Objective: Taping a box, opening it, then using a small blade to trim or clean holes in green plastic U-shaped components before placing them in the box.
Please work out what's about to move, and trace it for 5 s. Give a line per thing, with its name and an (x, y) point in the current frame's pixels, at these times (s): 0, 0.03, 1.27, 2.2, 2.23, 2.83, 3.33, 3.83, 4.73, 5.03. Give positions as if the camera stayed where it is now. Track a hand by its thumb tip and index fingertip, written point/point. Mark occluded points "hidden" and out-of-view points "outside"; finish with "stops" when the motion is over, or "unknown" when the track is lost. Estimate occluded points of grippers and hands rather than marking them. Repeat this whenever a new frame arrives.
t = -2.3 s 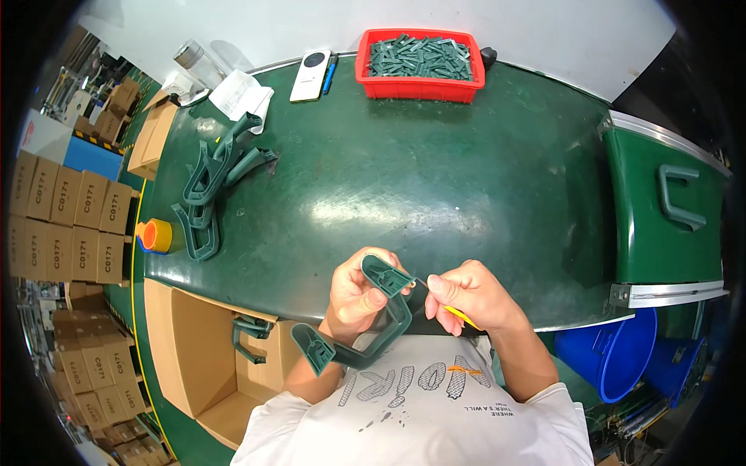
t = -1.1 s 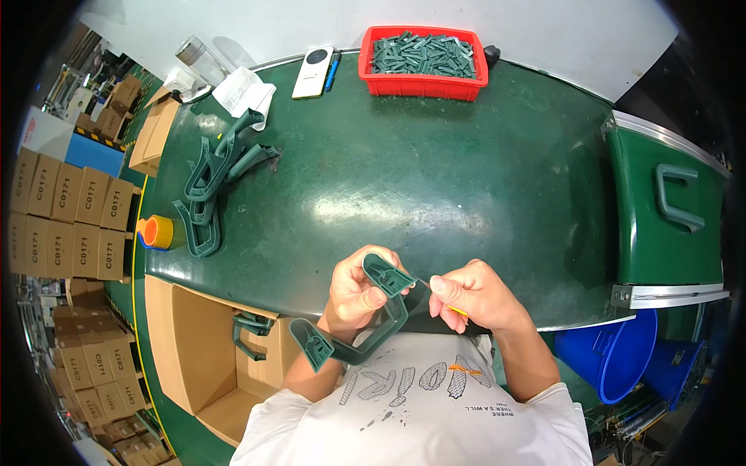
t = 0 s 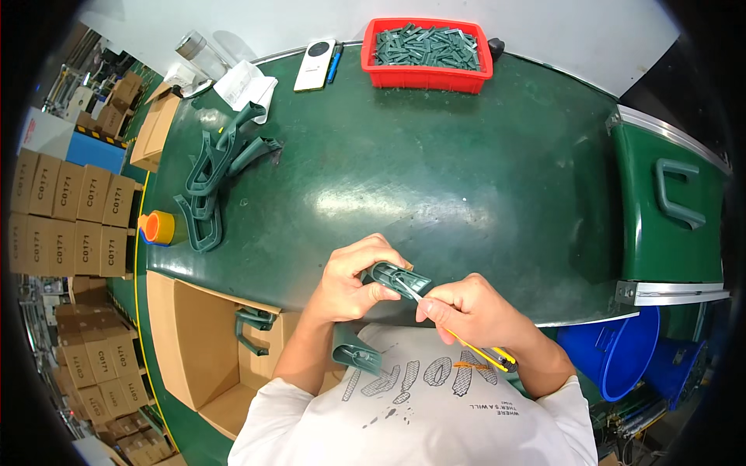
green U-shaped plastic handle: (375, 305) (375, 305) (395, 238) (305, 294) (305, 294) (303, 299) (297, 300) (300, 304) (390, 276) (420, 272)
yellow utility knife: (462, 333) (462, 333) (471, 296) (434, 280) (434, 280) (442, 270) (459, 252) (438, 288) (477, 287) (451, 280)
left hand: (407, 301)/(400, 265) (407, 303)/(400, 265) (367, 242)/(357, 224) (396, 277)/(373, 242) (396, 277)/(373, 242) (396, 286)/(375, 251) (387, 293)/(372, 252) (390, 301)/(378, 264) (391, 263)/(382, 247) (377, 267)/(370, 247)
right hand: (426, 305)/(428, 323) (426, 305)/(427, 323) (437, 279)/(440, 274) (425, 283)/(429, 287) (423, 284)/(429, 289) (430, 269)/(443, 280) (447, 246)/(434, 248) (431, 275)/(428, 309) (477, 249)/(463, 275) (423, 304)/(429, 277)

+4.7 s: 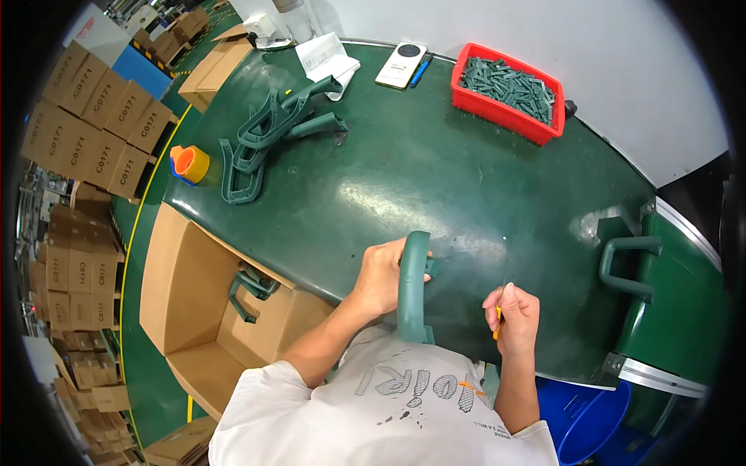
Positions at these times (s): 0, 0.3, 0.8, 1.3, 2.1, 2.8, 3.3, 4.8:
green U-shaped plastic handle: (414, 287) (441, 291) (219, 262) (262, 327) (255, 319) (245, 311) stops
green U-shaped plastic handle: (621, 267) (621, 267) (621, 267) (621, 267) (621, 267) (568, 219) (439, 229) (405, 215)
yellow utility knife: (498, 319) (487, 305) (494, 303) (499, 306) (557, 268) (508, 287) (454, 304) (527, 314)
left hand: (425, 275)/(422, 257) (409, 274)/(409, 254) (234, 288)/(224, 285) (240, 327)/(243, 318) (257, 324)/(259, 327) (205, 304)/(199, 303) (387, 239)/(398, 228) (384, 205)/(376, 202)
right hand: (509, 285)/(487, 305) (460, 320)/(466, 297) (486, 254)/(488, 270) (489, 256)/(490, 270) (552, 270)/(563, 261) (553, 250)/(564, 243) (470, 275)/(452, 263) (525, 295)/(518, 294)

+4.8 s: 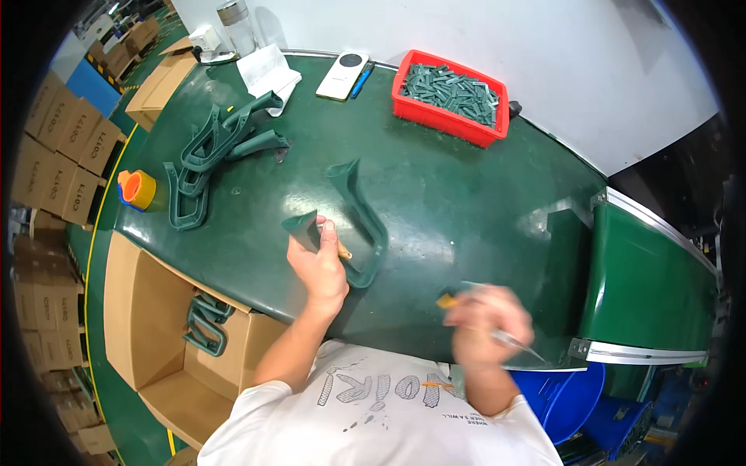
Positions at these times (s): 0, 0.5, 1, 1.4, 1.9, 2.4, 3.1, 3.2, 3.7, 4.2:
green U-shaped plastic handle: (350, 233) (370, 282) (322, 234) (322, 236) (328, 231) (312, 231) (310, 234) (310, 234) (325, 257) (320, 240)
yellow utility knife: (480, 320) (430, 286) (395, 333) (418, 311) (421, 306) (425, 302) (416, 319) (416, 319) (414, 302) (409, 326)
left hand: (328, 222)/(320, 220) (337, 254)/(352, 226) (369, 270)/(365, 251) (361, 295)/(356, 276) (359, 299)/(357, 281) (361, 301)/(360, 281) (363, 312)/(355, 276) (364, 314)/(353, 276) (384, 339)/(376, 303) (371, 321)/(362, 286)
right hand: (475, 303)/(469, 302) (406, 269)/(401, 275) (393, 318)/(374, 319) (403, 304)/(409, 296) (402, 303)/(410, 296) (410, 303)/(409, 297) (405, 319)/(404, 317) (405, 318)/(404, 316) (398, 295)/(400, 292) (406, 316)/(404, 338)

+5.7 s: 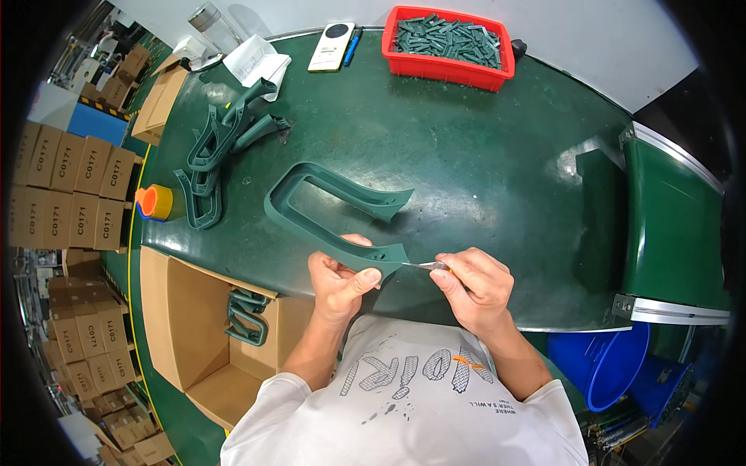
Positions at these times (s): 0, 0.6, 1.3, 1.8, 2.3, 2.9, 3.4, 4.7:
green U-shaped plastic handle: (321, 216) (325, 213) (335, 223) (333, 223) (328, 226) (327, 227) (330, 227) (240, 361)
yellow utility knife: (448, 269) (470, 232) (470, 226) (470, 266) (468, 265) (468, 265) (467, 266) (489, 253)
left hand: (377, 274)/(367, 242) (378, 294)/(373, 249) (381, 313)/(376, 264) (366, 319)/(362, 276) (365, 318)/(359, 276) (366, 320)/(360, 277) (373, 312)/(368, 275) (264, 360)/(265, 363)
right hand: (432, 272)/(443, 259) (459, 227)/(465, 220) (459, 214)/(466, 208) (461, 229)/(451, 257) (460, 230)/(450, 259) (460, 229)/(450, 258) (460, 229)/(450, 259) (490, 205)/(479, 225)

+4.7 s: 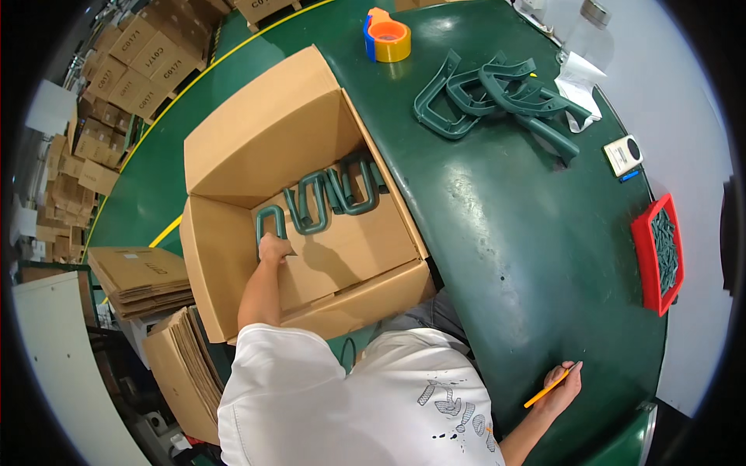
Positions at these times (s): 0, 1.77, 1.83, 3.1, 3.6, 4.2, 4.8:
green U-shaped plastic handle: hidden (568, 309) (568, 309) (576, 325) (575, 314) (551, 291) (580, 285)
yellow utility knife: (550, 386) (560, 366) (558, 367) (522, 376) (600, 356) (543, 378) (555, 382)
left hand: (286, 245)/(282, 247) (562, 326)/(551, 334) (564, 317)/(549, 335) (557, 355)/(545, 350) (566, 304)/(547, 324) (557, 320)/(576, 306) (549, 354)/(563, 335)
right hand: (582, 363)/(566, 365) (562, 345)/(574, 332) (561, 346)/(571, 333) (546, 345)/(539, 348) (608, 338)/(606, 325) (552, 366)/(549, 345) (552, 369)/(554, 369)

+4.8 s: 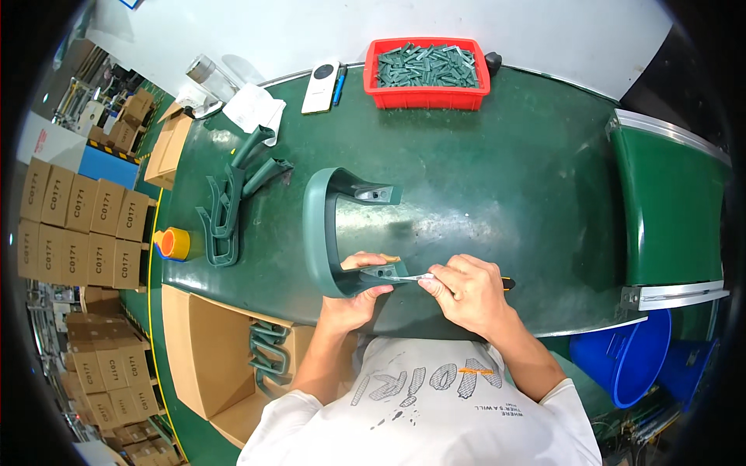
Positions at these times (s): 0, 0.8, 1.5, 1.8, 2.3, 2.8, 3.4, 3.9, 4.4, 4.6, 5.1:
green U-shaped plastic handle: (333, 233) (315, 238) (318, 243) (320, 251) (326, 243) (318, 237) (326, 243) (331, 246) (333, 250) (335, 255) (330, 260)
yellow utility knife: (450, 280) (453, 291) (441, 291) (438, 280) (435, 304) (438, 317) (445, 279) (464, 252) (461, 253) (467, 246) (470, 277)
left hand: (394, 284)/(382, 262) (389, 296)/(373, 267) (388, 306)/(374, 272) (391, 316)/(380, 286) (395, 311)/(383, 281) (379, 290)/(368, 262) (378, 290)/(369, 266) (391, 319)/(385, 285) (394, 328)/(387, 292) (395, 334)/(389, 296) (375, 345)/(374, 306)
right hand: (425, 282)/(435, 274) (432, 286)/(435, 285) (423, 291)/(432, 289) (419, 280)/(426, 280) (425, 294)/(430, 313) (415, 322)/(418, 317) (427, 286)/(436, 273) (450, 246)/(454, 239) (447, 247)/(451, 240) (452, 237)/(458, 233) (457, 236)/(450, 266)

